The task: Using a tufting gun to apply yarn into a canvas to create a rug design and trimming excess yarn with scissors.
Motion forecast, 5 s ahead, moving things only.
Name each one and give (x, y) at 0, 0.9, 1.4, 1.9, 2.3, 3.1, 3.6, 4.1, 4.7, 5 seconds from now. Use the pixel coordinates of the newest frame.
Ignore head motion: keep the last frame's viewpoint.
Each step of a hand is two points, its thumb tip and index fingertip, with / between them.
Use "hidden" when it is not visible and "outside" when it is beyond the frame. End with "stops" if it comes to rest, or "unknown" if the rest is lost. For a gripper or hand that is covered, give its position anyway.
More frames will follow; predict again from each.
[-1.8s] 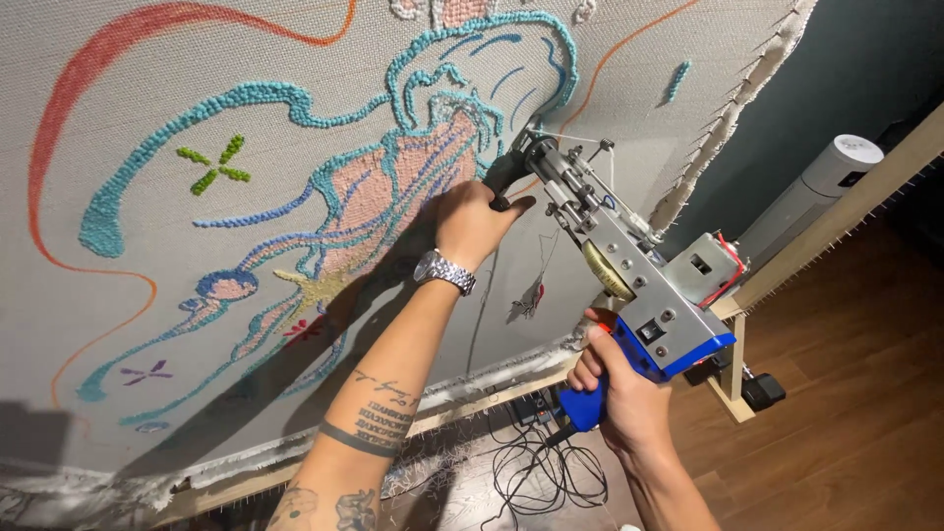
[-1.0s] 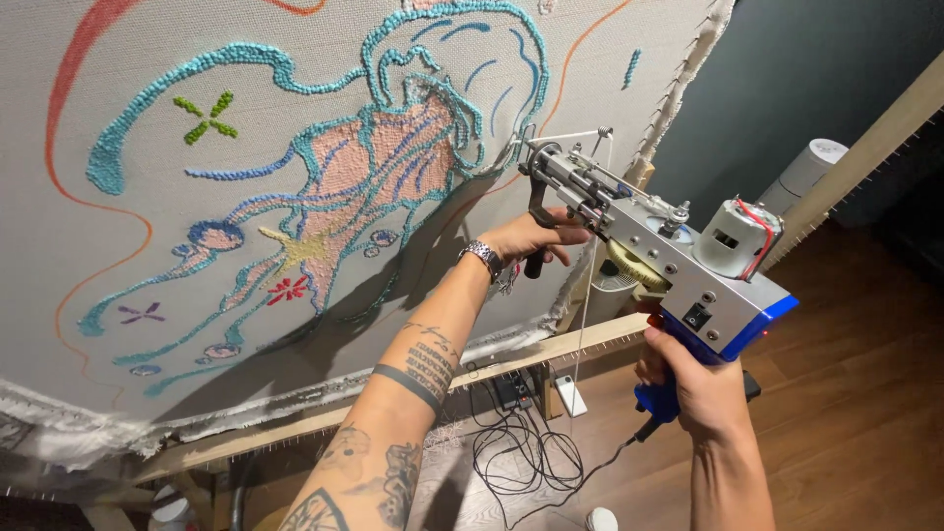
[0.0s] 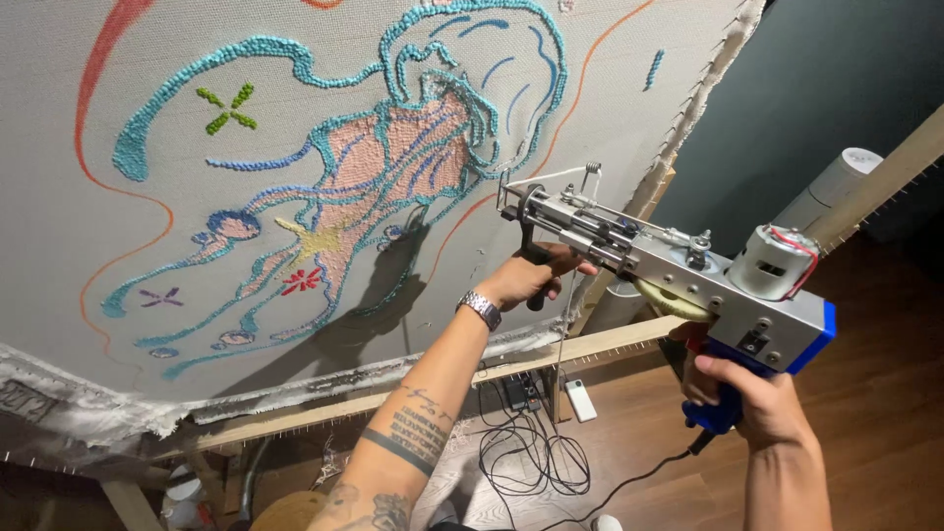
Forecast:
silver and blue tufting gun: (684, 277) (665, 274) (650, 271) (643, 269) (642, 266) (593, 239) (563, 239) (578, 232) stops
left hand: (579, 258)/(589, 271) (562, 252)/(578, 257) (548, 257)/(559, 262) (542, 256)/(552, 261) (539, 251)/(550, 258) (517, 217)/(515, 238) (479, 182)/(447, 181) (477, 177)/(447, 164) (489, 177)/(458, 177) (490, 176)/(462, 177)
right hand: (702, 365)/(706, 342) (662, 355)/(651, 335) (642, 353)/(625, 329) (633, 351)/(618, 328) (630, 349)/(613, 322) (559, 312)/(552, 284) (510, 301)/(511, 275) (524, 294)/(527, 272) (539, 301)/(540, 280) (546, 297)/(544, 273)

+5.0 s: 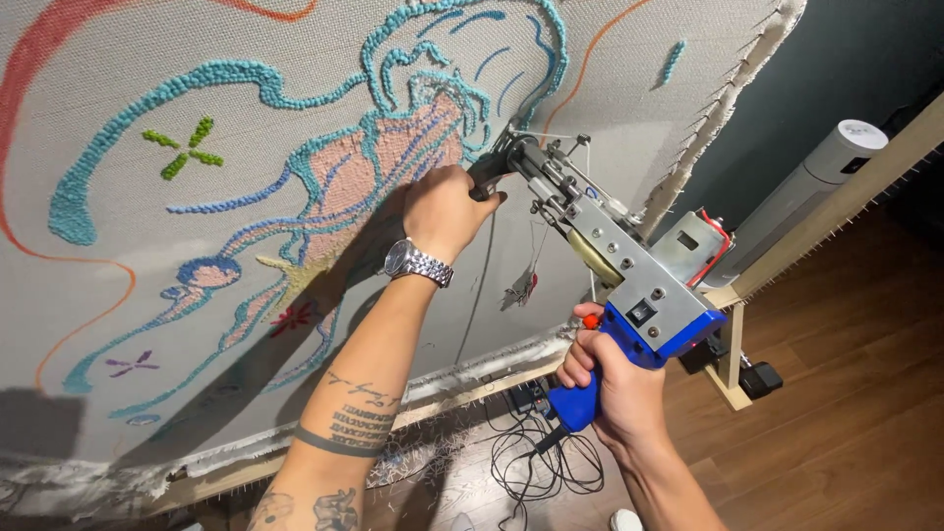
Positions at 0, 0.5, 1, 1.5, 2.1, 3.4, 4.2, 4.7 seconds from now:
silver and blue tufting gun: (612, 254) (615, 263) (608, 249) (609, 247) (623, 256) (752, 283) (500, 318) (415, 353)
left hand: (494, 196)/(464, 199) (501, 201)/(469, 202) (514, 195)/(474, 208) (514, 188)/(479, 208) (504, 188)/(473, 188) (636, 244)/(634, 255) (466, 335)/(461, 327) (394, 350)/(393, 343)
right hand: (582, 336)/(575, 308) (589, 340)/(583, 320) (616, 339)/(619, 323) (618, 339)/(620, 319) (578, 336)/(576, 309) (750, 385)/(757, 372) (666, 241)/(607, 215) (492, 188)/(502, 130)

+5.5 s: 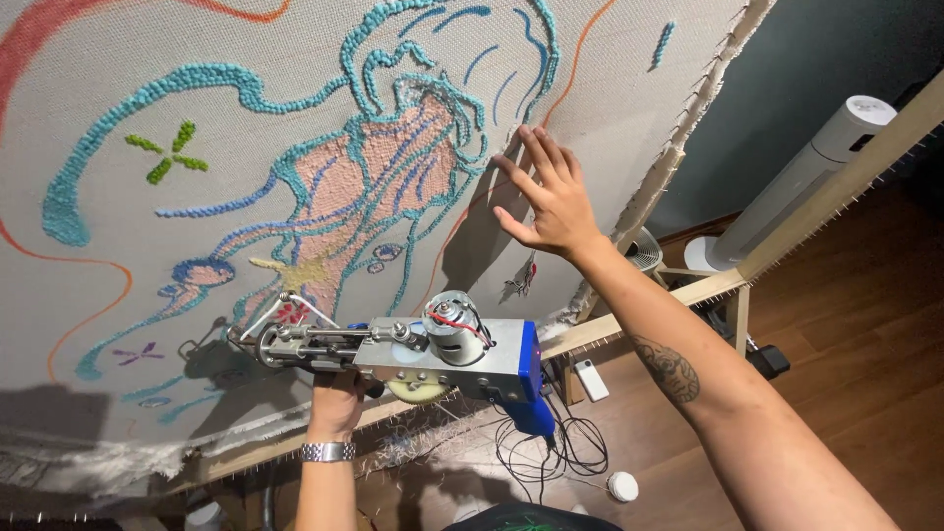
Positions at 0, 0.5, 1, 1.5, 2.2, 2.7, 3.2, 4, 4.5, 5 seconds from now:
silver and blue tufting gun: (419, 358) (453, 373) (593, 323) (750, 265) (784, 259) (762, 258) (755, 258) (666, 242) (663, 238) (682, 237)
left hand: (373, 373)/(378, 368) (401, 401)/(409, 405) (495, 365)/(506, 369) (643, 311)/(628, 308) (657, 242)/(655, 238) (648, 227)/(640, 231) (644, 227)/(641, 232) (590, 197)/(573, 188) (595, 190)/(598, 189) (595, 183)/(576, 208)
right hand: (493, 207)/(496, 157) (571, 253)/(560, 221) (712, 370)/(705, 376) (807, 321)/(819, 333) (817, 346)/(820, 326) (782, 350)/(780, 326) (772, 353)/(773, 315) (660, 341)/(662, 321) (650, 324)/(650, 313) (647, 320)/(639, 300)

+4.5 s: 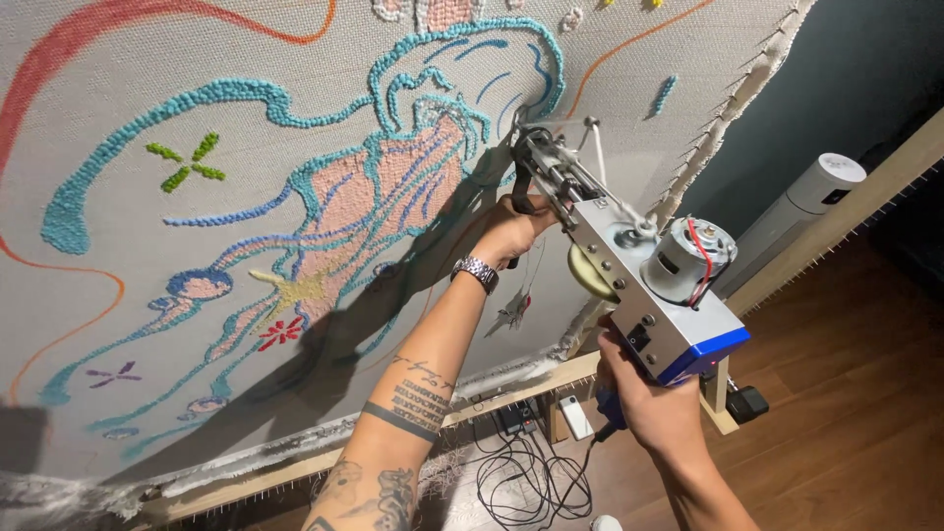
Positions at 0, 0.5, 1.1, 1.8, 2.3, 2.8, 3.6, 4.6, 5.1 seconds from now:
silver and blue tufting gun: (619, 263) (636, 262) (643, 258) (646, 255) (646, 253) (654, 245) (656, 237) (665, 241) (658, 247)
left hand: (557, 216)/(561, 215) (557, 208)/(539, 232) (556, 200)/(545, 199) (556, 199)/(539, 223) (552, 196)/(528, 227) (555, 197)/(524, 203) (556, 192)/(527, 194) (564, 183)/(543, 206) (569, 177)/(548, 204)
right hand: (606, 345)/(606, 335) (601, 340)/(594, 321) (605, 333)/(597, 311) (604, 331)/(595, 312) (603, 331)/(593, 310) (608, 325)/(598, 301) (612, 324)/(606, 301) (634, 323)/(635, 310) (639, 333)/(641, 325)

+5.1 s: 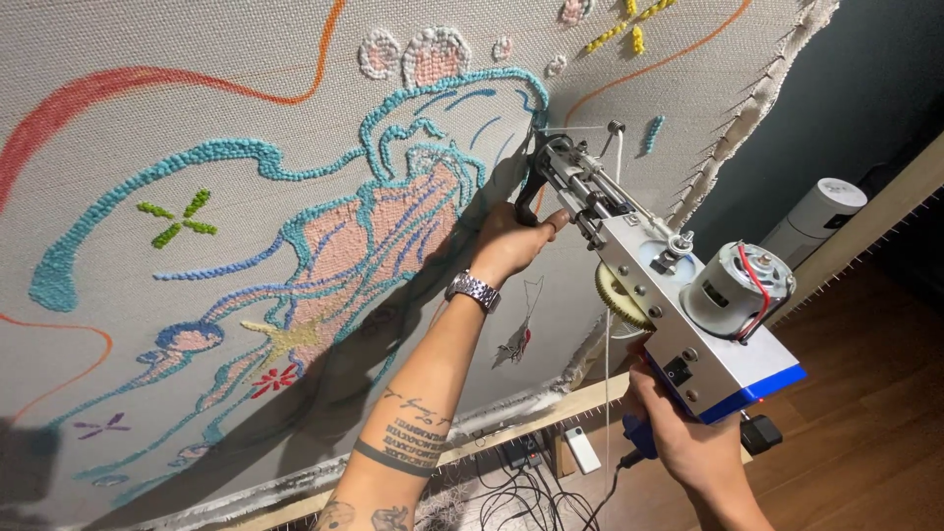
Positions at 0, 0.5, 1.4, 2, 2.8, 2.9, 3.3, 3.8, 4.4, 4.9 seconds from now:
silver and blue tufting gun: (658, 291) (658, 291) (652, 288) (655, 281) (675, 264) (678, 257) (681, 256) (668, 254) (666, 256) (812, 229)
left hand: (566, 218)/(546, 243) (566, 220)/(542, 244) (561, 212)/(544, 237) (572, 204)/(562, 225) (573, 185)/(555, 228) (558, 201)/(561, 193) (567, 183)/(540, 213) (567, 168)/(556, 211) (558, 176)/(561, 191) (618, 230)/(653, 206)
right hand: (640, 381)/(642, 372) (641, 382)/(640, 372) (643, 388)/(642, 367) (696, 387)/(697, 348) (709, 379)/(723, 310) (703, 376)/(716, 310) (675, 366)/(674, 336) (738, 377)/(733, 344) (753, 363)/(737, 268) unknown

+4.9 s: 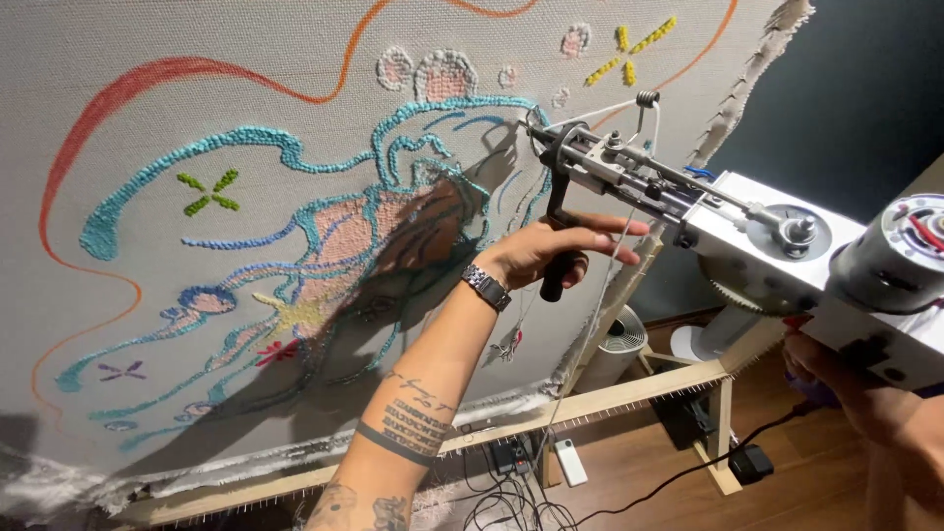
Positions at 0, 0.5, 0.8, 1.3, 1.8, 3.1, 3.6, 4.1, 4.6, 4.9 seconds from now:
silver and blue tufting gun: (770, 254) (914, 309) (876, 352) (845, 385) (818, 370) (728, 375) (706, 378) (700, 377) stops
left hand: (603, 242)/(637, 226) (721, 270)/(719, 261) (624, 283)/(619, 236) (530, 148)/(514, 138) (571, 225)/(546, 186) (611, 356)/(607, 358) (592, 362)/(590, 361) (558, 362)/(577, 350) (553, 361)/(574, 355) (554, 361)/(569, 346)

